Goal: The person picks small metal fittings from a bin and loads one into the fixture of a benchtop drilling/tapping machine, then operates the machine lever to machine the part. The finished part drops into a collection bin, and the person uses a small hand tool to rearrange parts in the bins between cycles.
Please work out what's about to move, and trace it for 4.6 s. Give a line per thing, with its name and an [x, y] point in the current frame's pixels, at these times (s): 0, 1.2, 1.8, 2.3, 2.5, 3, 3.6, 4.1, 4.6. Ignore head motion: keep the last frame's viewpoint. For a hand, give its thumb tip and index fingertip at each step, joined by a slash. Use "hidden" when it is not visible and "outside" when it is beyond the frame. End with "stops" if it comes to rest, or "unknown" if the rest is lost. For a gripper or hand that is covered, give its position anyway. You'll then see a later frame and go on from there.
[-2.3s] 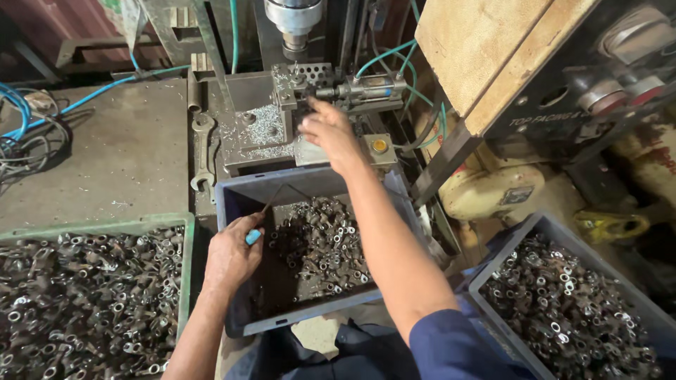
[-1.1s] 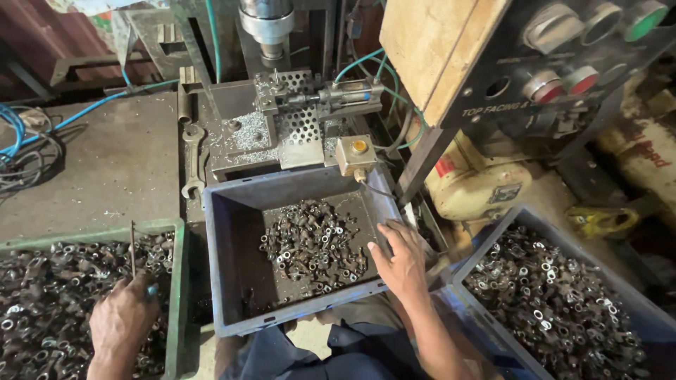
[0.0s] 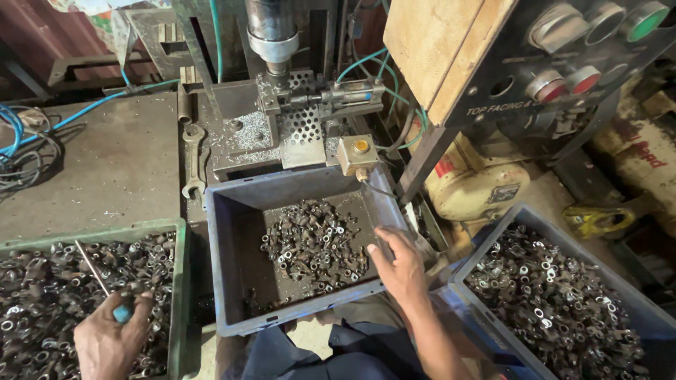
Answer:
blue-handled screwdriver: [105, 287] [267, 258] [261, 265] [264, 259] [254, 263] [261, 119] [258, 152] [249, 219] [251, 210]
small metal eye fitting: hidden [329, 264] [370, 238] [380, 237] [384, 227] [389, 235] [372, 234] [312, 146] [294, 108]
left hand: [146, 293]/[140, 299] [294, 286]/[284, 279] [274, 293]/[273, 278] [265, 297]/[256, 254] [260, 280]/[254, 250] [248, 134]/[253, 123] [253, 166]/[254, 153] [250, 223]/[249, 211] [249, 223]/[249, 209]
right hand: [371, 245]/[376, 229] [326, 274]/[327, 259] [376, 240]/[372, 231] [393, 236]/[391, 230] [388, 235]/[388, 220] [394, 235]/[389, 231] [372, 247]/[374, 233] [323, 145]/[319, 142] [301, 103]/[301, 103]

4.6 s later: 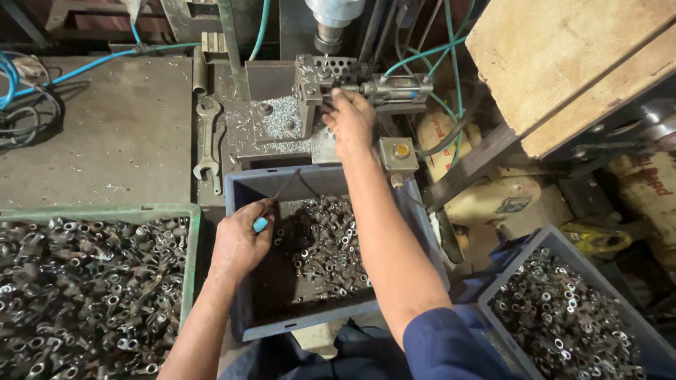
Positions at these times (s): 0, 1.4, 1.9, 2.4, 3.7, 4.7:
blue-handled screwdriver: [271, 203] [88, 227] [85, 241] [75, 239] [293, 251] [273, 217]
small metal eye fitting: hidden hidden hidden hidden [325, 283] [421, 238]
left hand: [269, 216]/[269, 201] [105, 240]/[101, 239] [109, 262]/[103, 264] [100, 259]/[95, 261] [296, 284]/[296, 270] [280, 221]/[275, 212]
right hand: [334, 91]/[334, 91] [377, 261]/[385, 242] [378, 260]/[385, 242] [377, 260]/[385, 243] [322, 289]/[320, 258] [405, 238]/[408, 225]

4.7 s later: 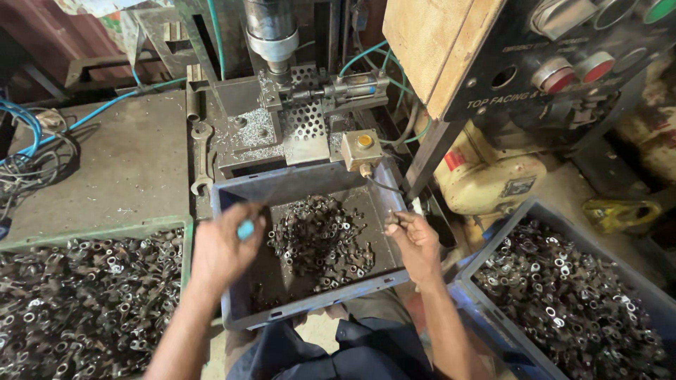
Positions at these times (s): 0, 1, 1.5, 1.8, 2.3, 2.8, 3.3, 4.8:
blue-handled screwdriver: [255, 216] [290, 99] [249, 214] [258, 203] [257, 203] [252, 201] [147, 247] [275, 273]
small metal eye fitting: [285, 96] [296, 95] [318, 169] hidden hidden hidden hidden hidden
small metal eye fitting: [393, 220] [379, 224] [344, 181] [299, 107] [286, 96] stops
left hand: [261, 219]/[256, 212] [264, 117]/[265, 109] [255, 219]/[253, 206] [257, 218]/[255, 205] [256, 218]/[255, 205] [252, 215]/[249, 201] [157, 271]/[156, 261] [291, 259]/[292, 255]
right hand: [391, 226]/[392, 213] [387, 235]/[386, 228] [366, 192]/[360, 186] [316, 115]/[316, 112] [305, 115]/[309, 103] [354, 158]/[368, 140] [385, 233]/[394, 216] [298, 271]/[295, 247]

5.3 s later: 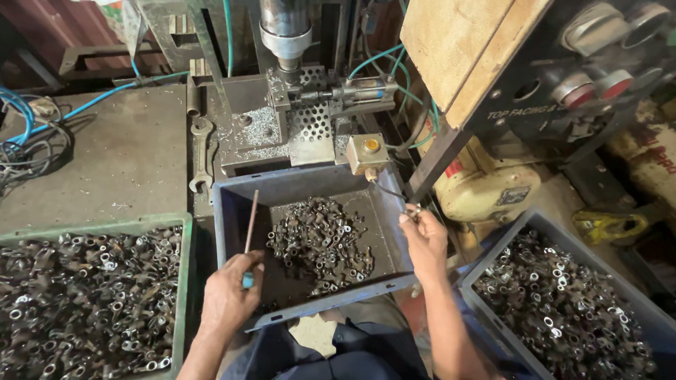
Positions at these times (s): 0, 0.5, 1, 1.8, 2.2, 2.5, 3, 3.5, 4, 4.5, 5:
blue-handled screwdriver: [248, 245] [256, 243] [267, 256] [289, 108] [292, 102] [296, 104] [251, 212] [259, 207] [259, 205] [237, 203] [139, 252]
small metal eye fitting: [295, 97] [295, 97] [295, 97] [295, 97] [299, 97] [303, 96] [306, 176] hidden hidden hidden hidden
small metal eye fitting: [412, 212] [412, 216] [403, 213] [401, 213] [398, 213] [397, 213] [377, 191] [304, 108] [293, 96] stops
left hand: [260, 266]/[260, 255] [259, 275]/[256, 241] [262, 275]/[263, 254] [261, 115]/[271, 110] [271, 105]/[266, 108] [278, 114]/[273, 113] [257, 217]/[257, 203] [258, 223]/[260, 208] [257, 220]/[259, 206] [239, 218]/[239, 204] [155, 272]/[149, 264]
right hand: [402, 216]/[404, 205] [401, 224]/[410, 215] [400, 224]/[408, 212] [401, 225]/[402, 220] [401, 227]/[401, 221] [401, 227]/[402, 220] [386, 203]/[384, 197] [316, 109]/[317, 108] [312, 126]/[315, 111] [362, 163]/[373, 142] [389, 235]/[399, 218]

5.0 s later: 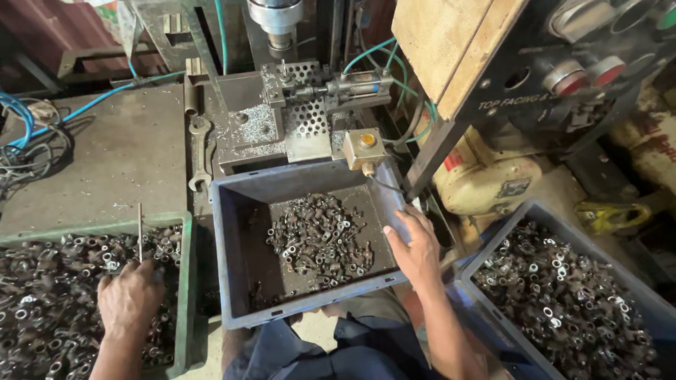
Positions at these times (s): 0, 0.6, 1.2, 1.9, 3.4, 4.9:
blue-handled screwdriver: [140, 251] [147, 266] [152, 257] [215, 282] [253, 246] [268, 106]
small metal eye fitting: hidden hidden hidden [241, 269] [400, 213] [392, 218]
left hand: [157, 271]/[152, 263] [170, 290]/[169, 280] [161, 289]/[170, 275] [236, 278]/[237, 272] [263, 271]/[262, 246] [264, 124]/[261, 115]
right hand: [389, 229]/[399, 212] [390, 230]/[400, 215] [391, 230]/[399, 215] [312, 274]/[312, 250] [403, 226]/[407, 216] [396, 231]/[399, 221]

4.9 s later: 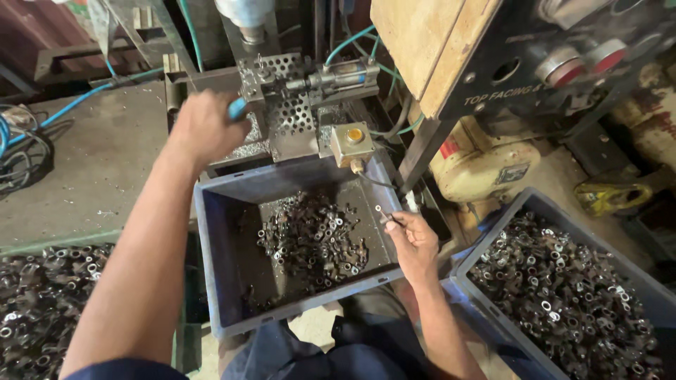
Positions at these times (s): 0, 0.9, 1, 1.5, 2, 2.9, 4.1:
blue-handled screwdriver: [248, 102] [246, 222] [247, 223] [247, 220] [236, 219] [144, 256] [279, 294]
small metal eye fitting: [384, 214] [284, 99] [284, 98] [269, 87] stops
left hand: [245, 122]/[242, 112] [246, 238]/[245, 221] [246, 239]/[245, 222] [245, 236]/[245, 219] [240, 234]/[240, 219] [154, 287]/[161, 270] [281, 276]/[288, 275]
right hand: [390, 226]/[393, 216] [297, 100]/[299, 99] [299, 98]/[300, 98] [294, 113]/[295, 98] [345, 144]/[360, 132] [381, 231]/[390, 215] [301, 282]/[298, 255]

